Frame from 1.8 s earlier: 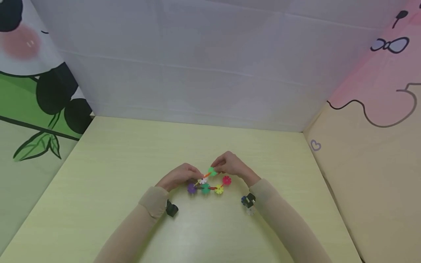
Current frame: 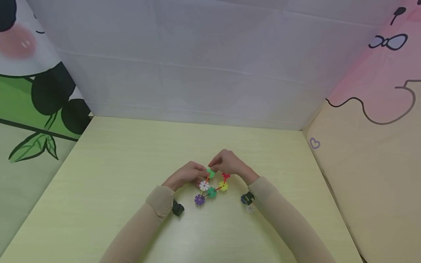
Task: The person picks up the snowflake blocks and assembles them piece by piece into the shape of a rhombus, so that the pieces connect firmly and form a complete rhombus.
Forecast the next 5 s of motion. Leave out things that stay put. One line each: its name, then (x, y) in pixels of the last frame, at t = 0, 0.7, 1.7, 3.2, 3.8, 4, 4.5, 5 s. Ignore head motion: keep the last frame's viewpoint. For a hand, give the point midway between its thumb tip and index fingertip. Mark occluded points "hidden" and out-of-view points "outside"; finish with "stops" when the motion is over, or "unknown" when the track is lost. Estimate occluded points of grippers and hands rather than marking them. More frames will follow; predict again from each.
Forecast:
blue snowflake block: (244, 199) (244, 199) (244, 199) (245, 179) (227, 167) (222, 168) (217, 170) (217, 170)
right hand: (205, 168) (230, 165) (242, 193) (242, 180) (226, 168) (220, 169) (215, 171) (215, 171)

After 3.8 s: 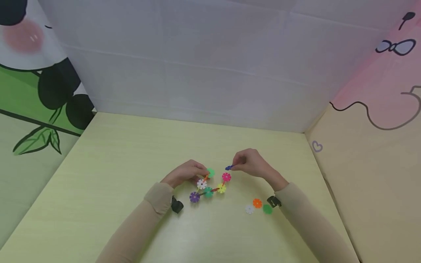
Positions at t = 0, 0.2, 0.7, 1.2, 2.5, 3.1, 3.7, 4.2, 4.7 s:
blue snowflake block: (229, 167) (224, 169) (219, 170) (218, 170) (216, 170) (215, 169) stops
right hand: (227, 168) (221, 169) (216, 171) (216, 171) (213, 170) (212, 171) (211, 169) (211, 169) (217, 164)

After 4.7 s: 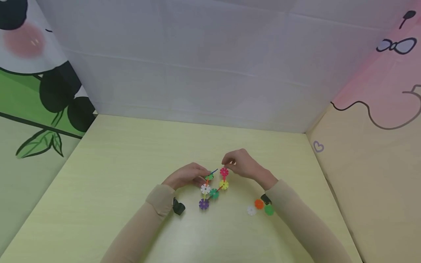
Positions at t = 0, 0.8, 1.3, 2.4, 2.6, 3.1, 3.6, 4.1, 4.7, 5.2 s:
orange snowflake block: (259, 205) (259, 205) (259, 205) (259, 205) (259, 205) (260, 204) (257, 200) (240, 170) (221, 167) (219, 169)
right hand: (218, 165) (240, 181) (244, 194) (248, 200) (248, 200) (250, 201) (251, 200) (234, 170) (216, 166) (214, 167)

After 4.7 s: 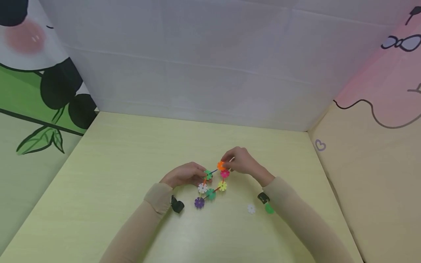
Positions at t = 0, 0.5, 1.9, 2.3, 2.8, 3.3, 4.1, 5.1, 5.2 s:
orange snowflake block: (222, 166) (220, 167) (218, 168) (217, 168) (215, 169) stops
right hand: (216, 164) (214, 165) (212, 165) (212, 165) (210, 166) (224, 164) (243, 204) (245, 203) (245, 201)

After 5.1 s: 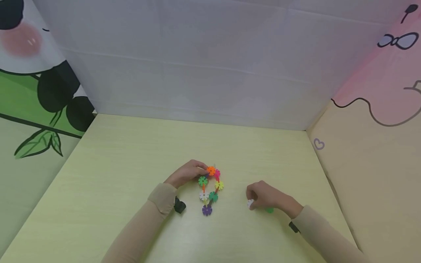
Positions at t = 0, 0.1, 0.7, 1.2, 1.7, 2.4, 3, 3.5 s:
white snowflake block: (251, 203) (251, 202) (231, 171) (217, 163) (217, 164) (218, 165) stops
right hand: (244, 203) (244, 201) (227, 170) (214, 161) (214, 160) (215, 163) stops

